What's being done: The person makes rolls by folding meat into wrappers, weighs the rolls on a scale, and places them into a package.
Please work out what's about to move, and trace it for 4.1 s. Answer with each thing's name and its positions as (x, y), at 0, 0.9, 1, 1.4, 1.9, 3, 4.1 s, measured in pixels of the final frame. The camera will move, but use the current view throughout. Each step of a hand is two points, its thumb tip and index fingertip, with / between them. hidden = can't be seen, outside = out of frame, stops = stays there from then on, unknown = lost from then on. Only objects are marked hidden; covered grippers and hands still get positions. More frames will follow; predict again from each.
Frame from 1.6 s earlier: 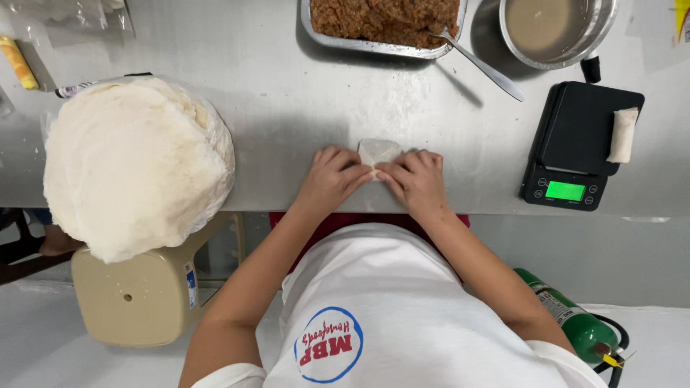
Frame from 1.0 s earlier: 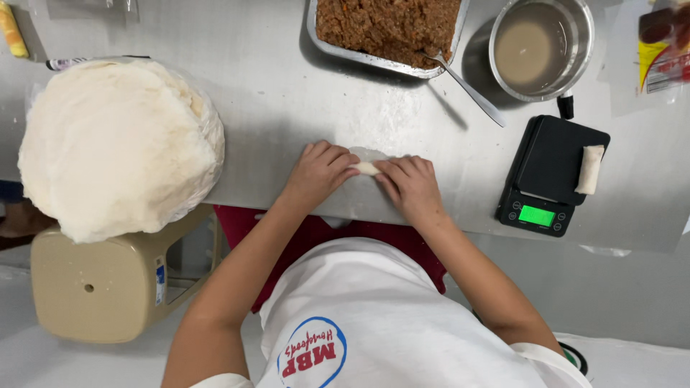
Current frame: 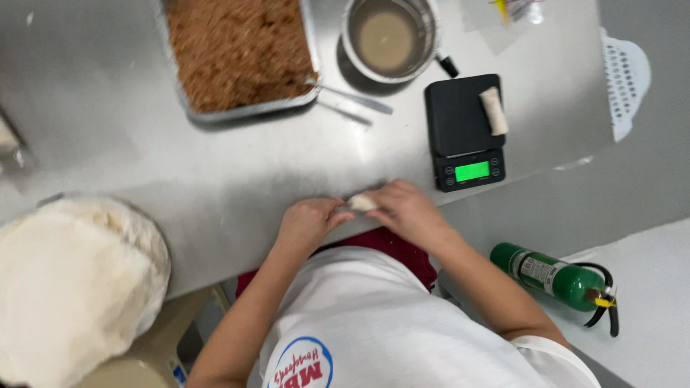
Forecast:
white spring roll: (363, 203) (477, 96) stops
thin spring roll wrapper: hidden hidden hidden (214, 206) (285, 185) (270, 182) (279, 187)
thin round wrapper sheet: hidden hidden hidden (213, 204) (284, 184) (269, 181) (278, 186)
left hand: (348, 217)/(338, 205) (170, 275)/(140, 271) (156, 272)/(105, 274) (115, 226)/(149, 216) (91, 275)/(57, 276) (309, 212)/(306, 201) outside

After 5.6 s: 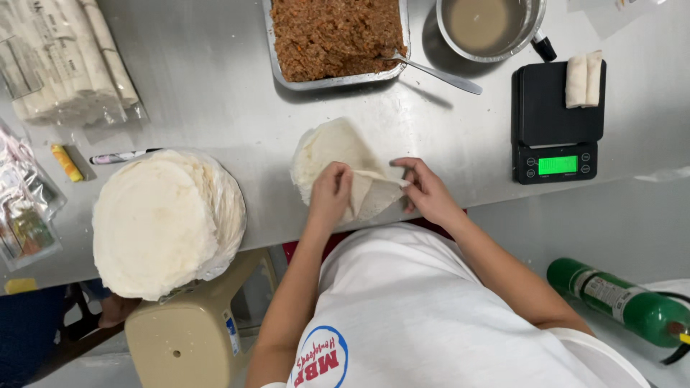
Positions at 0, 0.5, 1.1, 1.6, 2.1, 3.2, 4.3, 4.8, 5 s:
thin spring roll wrapper: (361, 183) (369, 183) (386, 186) (386, 194) (367, 192) (352, 155) (349, 156) (346, 151) (344, 157)
thin round wrapper sheet: (340, 164) (348, 168) (359, 184) (361, 192) (199, 242) (157, 222) stops
metal spoon: (433, 72) (433, 72) (433, 72) (433, 72) (433, 72) (373, 71) (412, 59) (427, 72) (427, 72)
left hand: (353, 172)/(354, 174) (354, 162)/(344, 162) (355, 173)/(356, 163) (346, 175)/(339, 167) (110, 248)/(104, 251) (314, 169)/(305, 160) (349, 196)/(343, 199) (350, 179)/(344, 170) (333, 186)/(329, 183)
right hand: (404, 184)/(394, 162) (398, 169)/(391, 157) (405, 167)/(396, 157) (388, 159)/(386, 149) (397, 148)/(406, 145) (404, 78)/(384, 77) (429, 83)/(415, 70) (358, 176)/(349, 168) (361, 179)/(356, 173)

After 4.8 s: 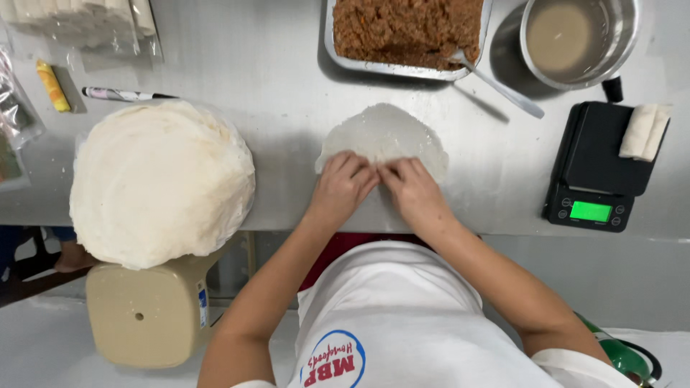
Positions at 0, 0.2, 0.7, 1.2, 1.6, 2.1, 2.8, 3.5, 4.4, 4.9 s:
thin spring roll wrapper: (382, 145) (378, 152) (396, 144) (393, 137) (391, 138) (393, 163) (393, 183) (396, 164) (443, 184) (615, 109)
left hand: (378, 177)/(374, 166) (360, 181)/(355, 176) (366, 175)/(366, 174) (382, 168)/(398, 142) (386, 174)/(395, 167) (384, 193)/(400, 179) (393, 209)/(393, 198) (393, 176)/(388, 171) (441, 194)/(440, 178) (414, 198)/(422, 187)
right hand: (389, 177)/(380, 165) (393, 180)/(388, 173) (368, 174)/(362, 139) (399, 174)/(400, 160) (576, 98)/(561, 58) (554, 134)/(524, 107) (397, 214)/(399, 199) (398, 180)/(400, 170) (435, 199)/(434, 174) (597, 114)/(630, 77)

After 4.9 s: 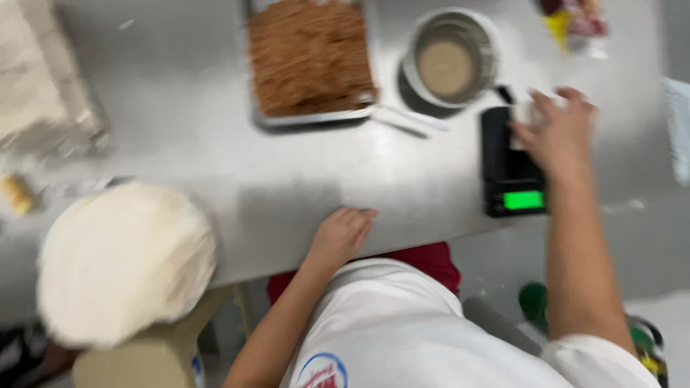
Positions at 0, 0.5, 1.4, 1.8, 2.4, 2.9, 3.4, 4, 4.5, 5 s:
thin spring roll wrapper: (524, 121) (530, 131) (541, 151) stops
thin spring roll wrapper: hidden hidden (344, 199) (349, 197) (366, 198) (372, 200) (377, 196) (378, 200) (374, 206) (382, 213)
thin round wrapper sheet: (124, 262) (114, 256) (340, 197) (348, 195) (365, 195) (372, 197) (378, 194) (377, 195) (369, 200) (375, 206)
left hand: (370, 223)/(376, 212) (213, 258)/(188, 241) (314, 239)/(316, 236) (369, 242)/(369, 240) (370, 251)/(375, 242) (378, 239)/(384, 236) (394, 241)/(397, 233) (371, 227)/(381, 218) (392, 218)/(390, 221) (402, 233)/(406, 219)
right hand: (514, 126)/(531, 93) (488, 158)/(493, 133) (419, 204)/(390, 221) (392, 244)/(384, 222) (380, 269)/(376, 254) (396, 250)/(393, 238) (405, 235)/(404, 227) (414, 227)/(416, 215) (415, 238)/(417, 220) (413, 231)/(416, 200)

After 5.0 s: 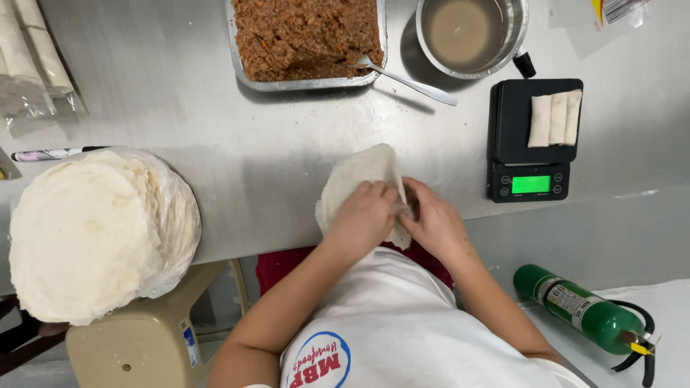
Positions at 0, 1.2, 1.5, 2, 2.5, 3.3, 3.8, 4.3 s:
thin spring roll wrapper: (369, 194) (382, 195) (383, 196) (388, 200) (389, 200) (415, 197) (363, 160) (311, 154)
thin round wrapper sheet: (360, 188) (365, 189) (363, 190) (366, 194) (369, 193) (222, 214) (106, 232) (106, 232)
metal spoon: (405, 81) (405, 81) (405, 81) (405, 81) (405, 81) (405, 81) (405, 81) (389, 72)
left hand: (390, 214)/(394, 199) (371, 181)/(381, 159) (379, 194)/(380, 167) (376, 183)/(386, 165) (350, 181)/(364, 169) (105, 230)/(125, 246) (173, 218)/(160, 201) (252, 152)/(241, 136)
right hand: (402, 213)/(404, 179) (398, 169)/(400, 148) (400, 168)/(398, 167) (412, 164)/(401, 161) (408, 162)/(398, 162) (456, 154)/(452, 155) (412, 161)/(430, 123) (413, 86)/(400, 71)

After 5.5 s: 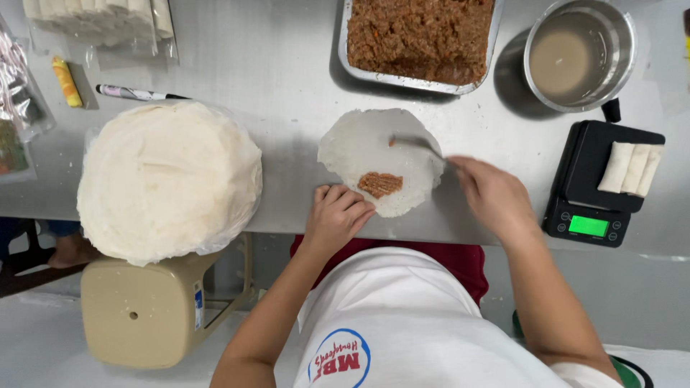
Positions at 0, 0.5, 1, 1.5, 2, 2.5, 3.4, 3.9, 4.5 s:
thin spring roll wrapper: (381, 161) (385, 184) (396, 174) (405, 173) (410, 172) (405, 173) (383, 171) (378, 171) (402, 167)
metal spoon: (437, 155) (470, 140) (485, 99) stops
printed plastic package: outside outside (655, 94) outside (679, 76) stops
marker with black cap: (611, 110) (611, 110) (611, 110) (611, 110) (611, 110) outside hidden hidden outside
left hand: (375, 212)/(368, 210) (384, 231)/(377, 230) (368, 193)/(369, 176) (366, 190)/(372, 181) (367, 182)/(375, 174) (354, 183)/(365, 174) (378, 200)/(376, 190) (338, 200)/(341, 188) (394, 194)/(409, 188)
right hand: (464, 174)/(451, 159) (504, 167)/(484, 149) (563, 150)/(594, 115) outside (659, 90)/(667, 78) outside (384, 203)/(379, 190) (362, 198)/(358, 194) (429, 195)/(430, 190)

